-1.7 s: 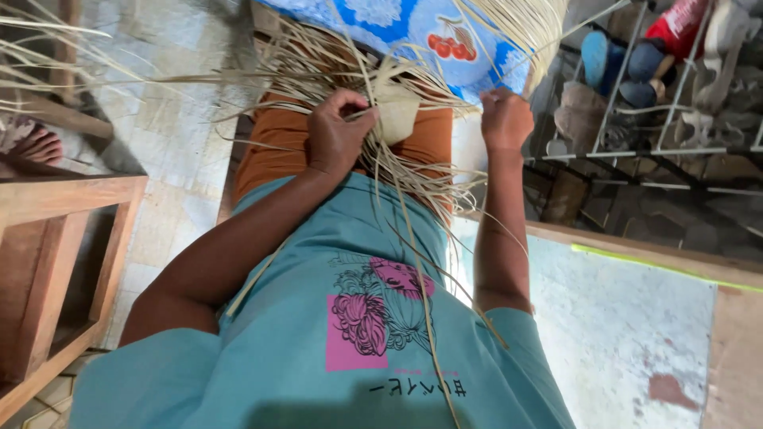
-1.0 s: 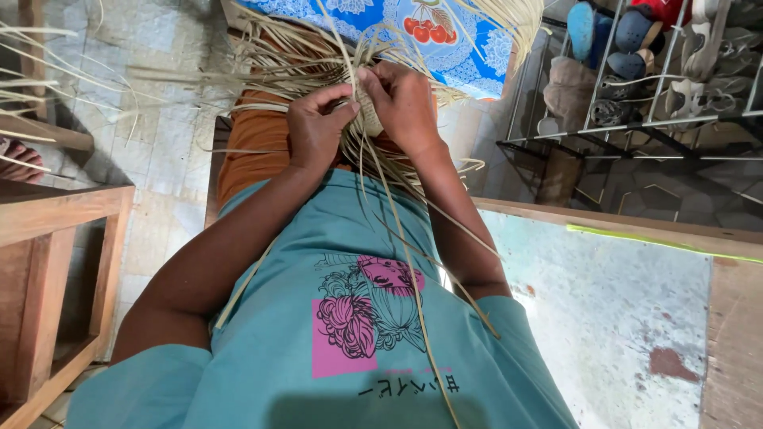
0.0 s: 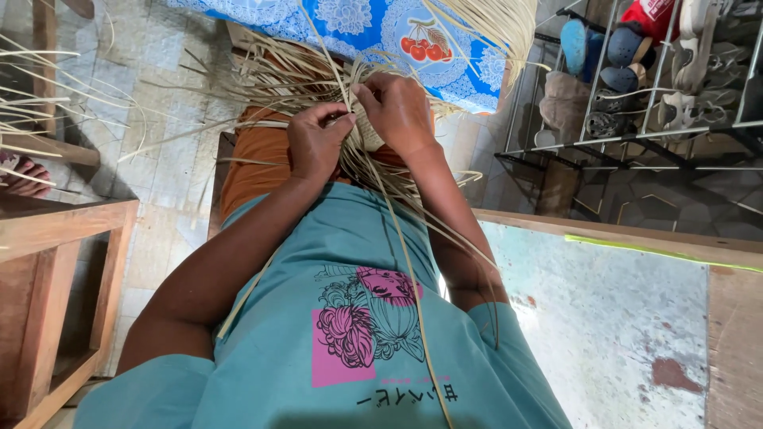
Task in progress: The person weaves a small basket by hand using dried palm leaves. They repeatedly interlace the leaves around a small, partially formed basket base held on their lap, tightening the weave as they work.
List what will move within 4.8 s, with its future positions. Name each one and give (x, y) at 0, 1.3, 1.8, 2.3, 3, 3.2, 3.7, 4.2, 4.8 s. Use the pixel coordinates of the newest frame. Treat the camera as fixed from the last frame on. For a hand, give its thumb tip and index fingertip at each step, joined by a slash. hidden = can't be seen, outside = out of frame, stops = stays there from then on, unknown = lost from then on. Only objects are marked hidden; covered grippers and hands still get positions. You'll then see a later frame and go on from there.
partly woven palm leaf basket: (367, 124) (376, 126) (351, 127) (358, 125) (358, 136) (356, 135) (358, 134) (365, 125) (368, 138)
left hand: (353, 116)/(350, 108) (356, 128)/(357, 130) (328, 140)/(327, 164) (352, 108)/(340, 124) (344, 121)/(339, 131) (345, 127)/(348, 132) (346, 129)/(347, 133) (350, 131)/(352, 131) (352, 133)/(353, 139)
right hand: (353, 86)/(371, 106) (255, 191)/(244, 190) (359, 116)/(352, 115) (359, 118)/(349, 117) (356, 130)/(348, 127) (343, 120)/(346, 125) (349, 129)/(352, 136) (358, 153)/(357, 158) (366, 86)/(351, 94)

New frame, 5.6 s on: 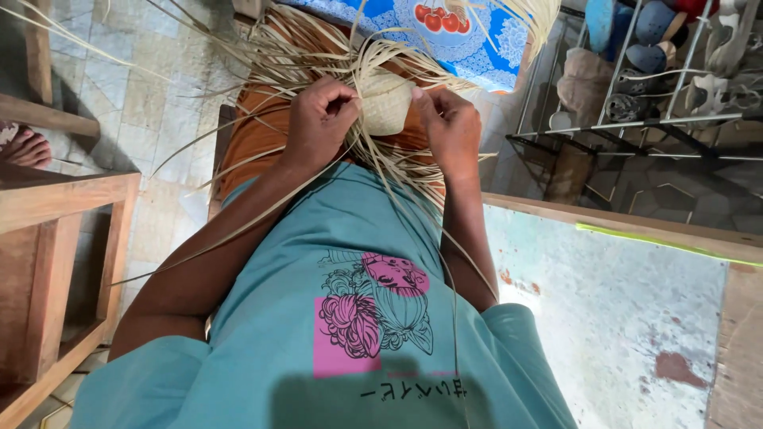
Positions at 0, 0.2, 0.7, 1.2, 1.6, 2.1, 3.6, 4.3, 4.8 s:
left hand: (357, 101)/(359, 107) (361, 101)/(362, 107) (360, 97)/(361, 108) (353, 83)/(354, 106) (356, 80)/(349, 118) (356, 94)/(355, 103) (358, 84)/(358, 90) (349, 84)/(351, 90) (166, 104)/(211, 155)
right hand: (412, 89)/(415, 111) (425, 74)/(411, 81) (368, 94)/(368, 94) (345, 89)/(343, 89) (307, 102)/(317, 111) (357, 58)/(354, 54) (490, 233)/(474, 229) (352, 121)/(368, 129) (358, 119)/(373, 138)

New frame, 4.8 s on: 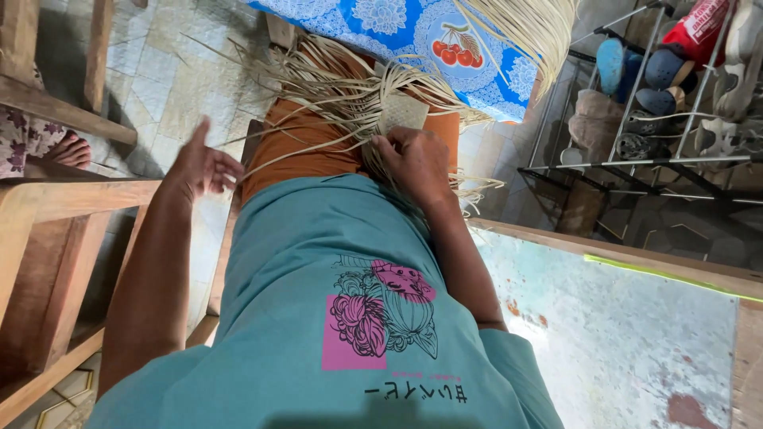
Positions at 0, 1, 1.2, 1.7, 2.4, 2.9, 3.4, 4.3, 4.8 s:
partly woven palm leaf basket: (399, 114) (402, 94) (405, 85) (398, 102) (395, 102) stops
left hand: (207, 114)/(240, 163) (401, 77)/(379, 105) (405, 70)/(384, 89) (390, 89)/(367, 114) (384, 92)/(361, 115) (382, 90)/(365, 115) (378, 86)/(365, 113) stops
right hand: (377, 136)/(390, 155) (383, 119)/(387, 131) (385, 114)/(389, 127) (377, 131)/(388, 146) (371, 132)/(382, 145) stops

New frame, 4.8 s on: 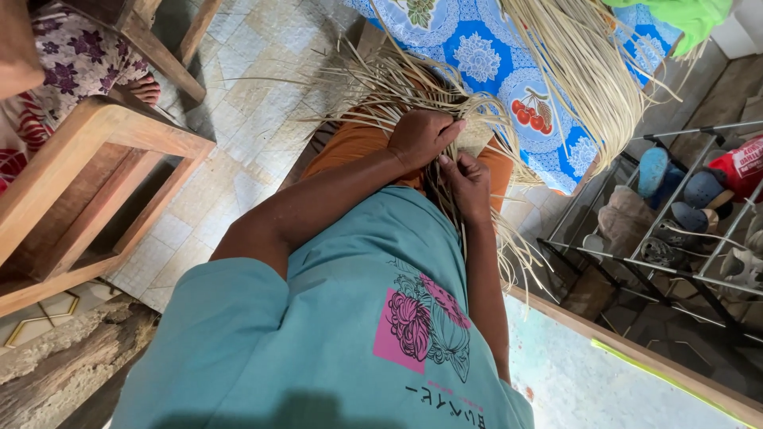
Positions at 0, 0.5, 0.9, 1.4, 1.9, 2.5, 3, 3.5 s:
right hand: (441, 154)/(445, 175) (441, 154)/(445, 172) (441, 154)/(445, 174) (440, 153)/(445, 173) (441, 154)/(445, 172) (443, 156)/(459, 176) (444, 155)/(453, 177) (444, 161)/(473, 179)

